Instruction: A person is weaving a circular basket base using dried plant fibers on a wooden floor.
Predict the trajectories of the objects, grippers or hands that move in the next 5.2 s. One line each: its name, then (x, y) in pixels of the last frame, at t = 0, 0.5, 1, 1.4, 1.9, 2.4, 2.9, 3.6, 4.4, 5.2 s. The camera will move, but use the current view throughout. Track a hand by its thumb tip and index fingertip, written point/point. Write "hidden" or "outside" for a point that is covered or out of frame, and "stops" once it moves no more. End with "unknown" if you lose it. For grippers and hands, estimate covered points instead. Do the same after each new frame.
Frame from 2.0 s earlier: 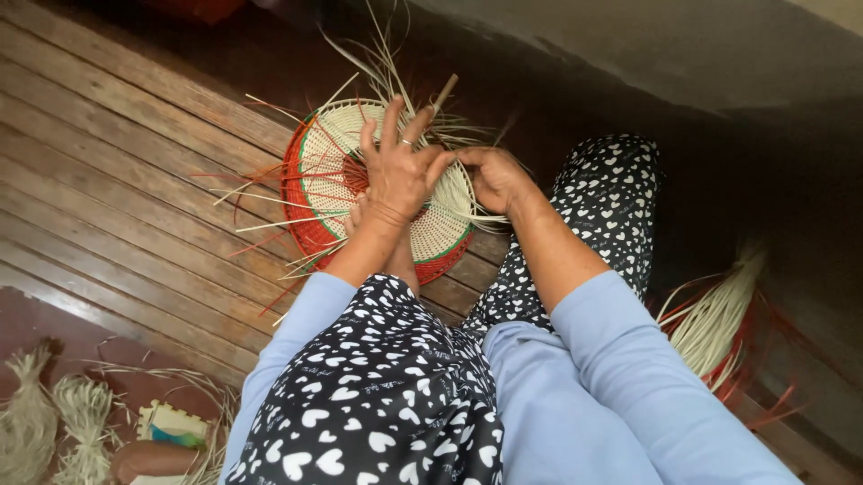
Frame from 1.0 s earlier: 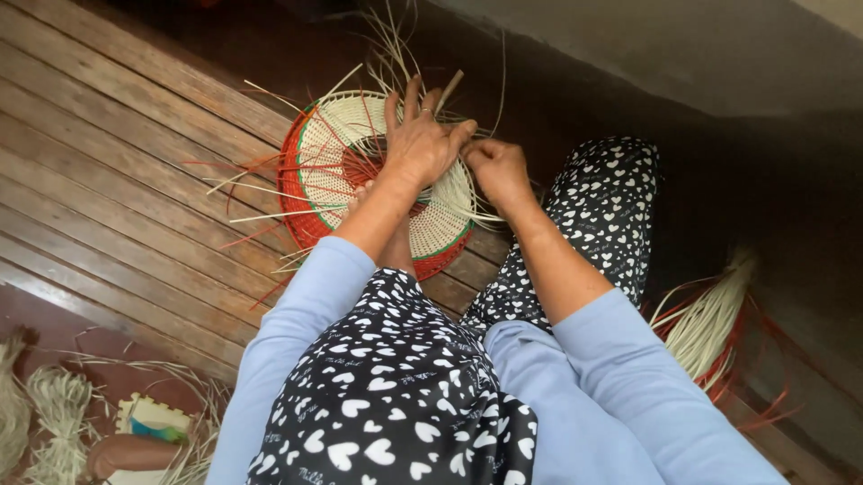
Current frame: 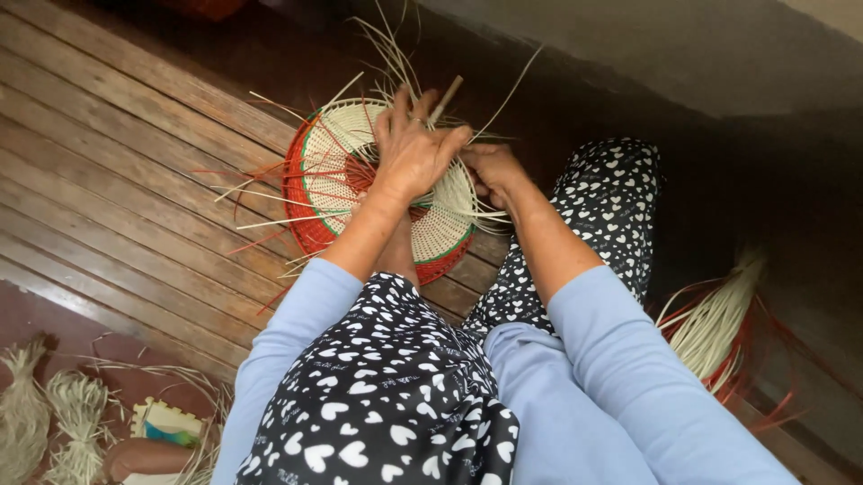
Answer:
round red and cream woven basket: (380, 191) (377, 189) (370, 191) (373, 192) (377, 196) (375, 194) (367, 190) (369, 193) (366, 192) (358, 197)
bunch of pale weaving fibers: (421, 119) (422, 117) (394, 96) (417, 113) (421, 120) (419, 132) (421, 132) (426, 135) (425, 136) (413, 168)
left hand: (467, 130)/(462, 134) (459, 134)/(445, 133) (471, 147)/(470, 145) (464, 137)/(455, 137) (445, 148)/(434, 149) (321, 89)/(297, 66) (423, 167)/(412, 169) (418, 185)/(409, 187) (345, 253)/(345, 251) (417, 177)/(414, 171)
right hand: (458, 151)/(459, 162) (465, 154)/(456, 153) (451, 162)/(450, 148) (458, 150)/(454, 158) (459, 153)/(454, 156) (453, 157)/(448, 155) (448, 164)/(449, 157) (437, 169)/(436, 147) (422, 177)/(424, 150) (424, 183)/(398, 167)

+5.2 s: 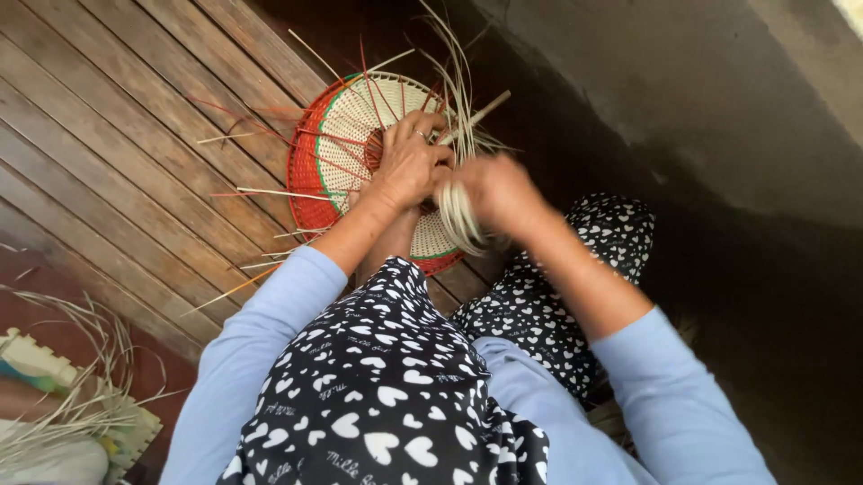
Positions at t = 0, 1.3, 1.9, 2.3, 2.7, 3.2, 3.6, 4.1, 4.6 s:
bunch of pale weaving fibers: (461, 162) (464, 125) (469, 127) (469, 110) (474, 121) (469, 112) (467, 112) (465, 116) (462, 122)
right hand: (466, 180)/(447, 156) (455, 177)/(464, 163) (462, 184)/(471, 181) (467, 156)/(474, 151) (462, 174)/(466, 174) (463, 163)/(475, 159) (459, 163)/(466, 160) (462, 165)/(465, 157) (465, 181)/(471, 182)

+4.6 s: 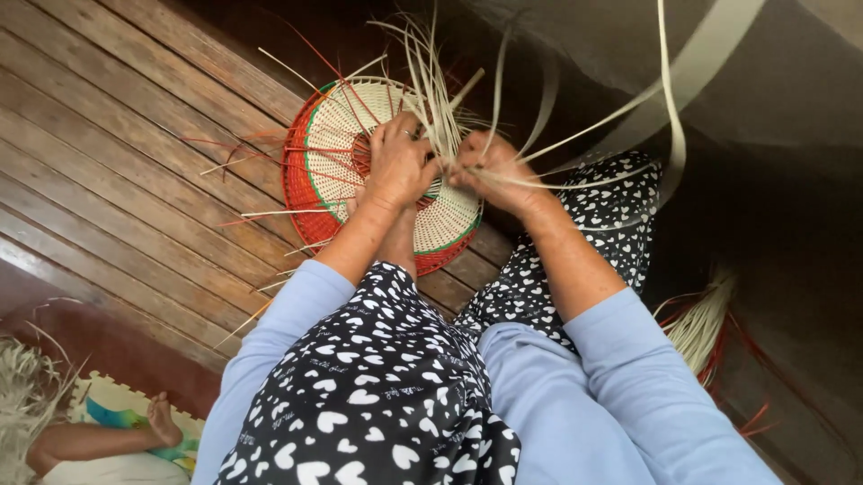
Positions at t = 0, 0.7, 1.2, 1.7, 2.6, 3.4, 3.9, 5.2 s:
right hand: (452, 178)/(459, 177) (448, 156)/(460, 153) (459, 164)/(462, 159) (454, 169)/(466, 162) (460, 140)/(474, 141) (464, 122)/(465, 120) (463, 162)/(466, 158) (465, 155)/(470, 153)

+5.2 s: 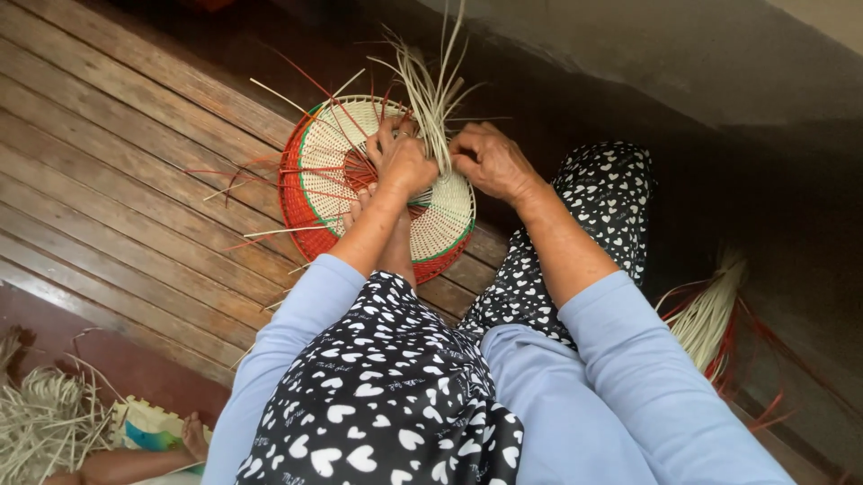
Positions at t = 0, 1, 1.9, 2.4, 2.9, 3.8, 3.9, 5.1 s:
left hand: (429, 164)/(424, 160) (435, 163)/(432, 152) (430, 155)/(420, 143) (439, 155)/(434, 149) (440, 154)/(426, 156) (428, 154)/(423, 153) (428, 155)/(424, 154) (429, 161)/(418, 150)
right hand: (449, 160)/(454, 158) (455, 160)/(458, 151) (450, 172)/(452, 160) (452, 161)/(455, 157) (465, 185)/(458, 173) (449, 167)/(449, 161) stops

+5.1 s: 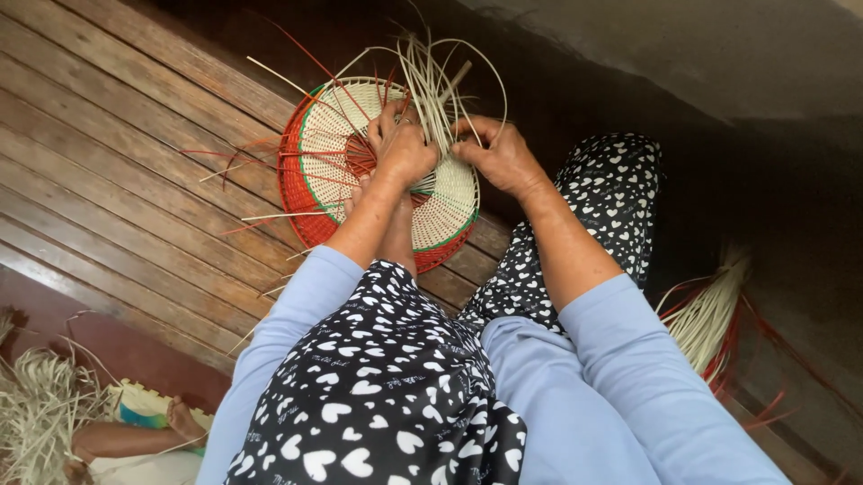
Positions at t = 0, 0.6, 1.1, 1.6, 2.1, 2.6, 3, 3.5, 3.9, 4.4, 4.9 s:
left hand: (433, 148)/(422, 136) (454, 151)/(439, 134) (434, 148)/(432, 140) (435, 150)/(433, 141) (432, 150)/(431, 141) (433, 146)/(432, 141) (433, 148)/(431, 139) (436, 145)/(427, 125) (435, 146)/(432, 132) (429, 99)/(427, 81) outside
right hand: (455, 153)/(454, 139) (469, 108)/(465, 114) (467, 144)/(462, 134) (456, 147)/(453, 141) (455, 146)/(452, 138) (458, 163)/(456, 145) (452, 149)/(453, 143) (449, 119)/(445, 111) (461, 164)/(461, 154) (429, 150)/(427, 142) (507, 171)/(515, 158)

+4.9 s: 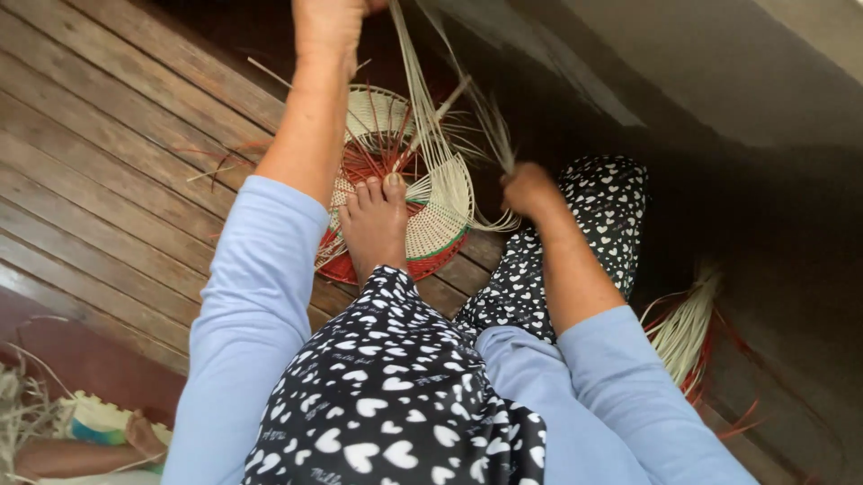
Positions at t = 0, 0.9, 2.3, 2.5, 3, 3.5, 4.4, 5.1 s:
bunch of pale weaving fibers: (430, 121) (441, 139) (443, 131) (442, 130) (445, 132) (424, 112) (444, 133) (441, 127)
left hand: (380, 8)/outside (455, 157)/(455, 106) (476, 135)/(458, 148) (477, 130)/(451, 142) (463, 157)/(447, 158) (512, 142)/(521, 142) (464, 154)/(450, 149) (486, 131)/(488, 136)
right hand: (499, 190)/(507, 178) (464, 165)/(460, 158) (463, 158)/(463, 160) (463, 159)/(462, 158) (463, 154)/(455, 152) (461, 154)/(463, 159) stops

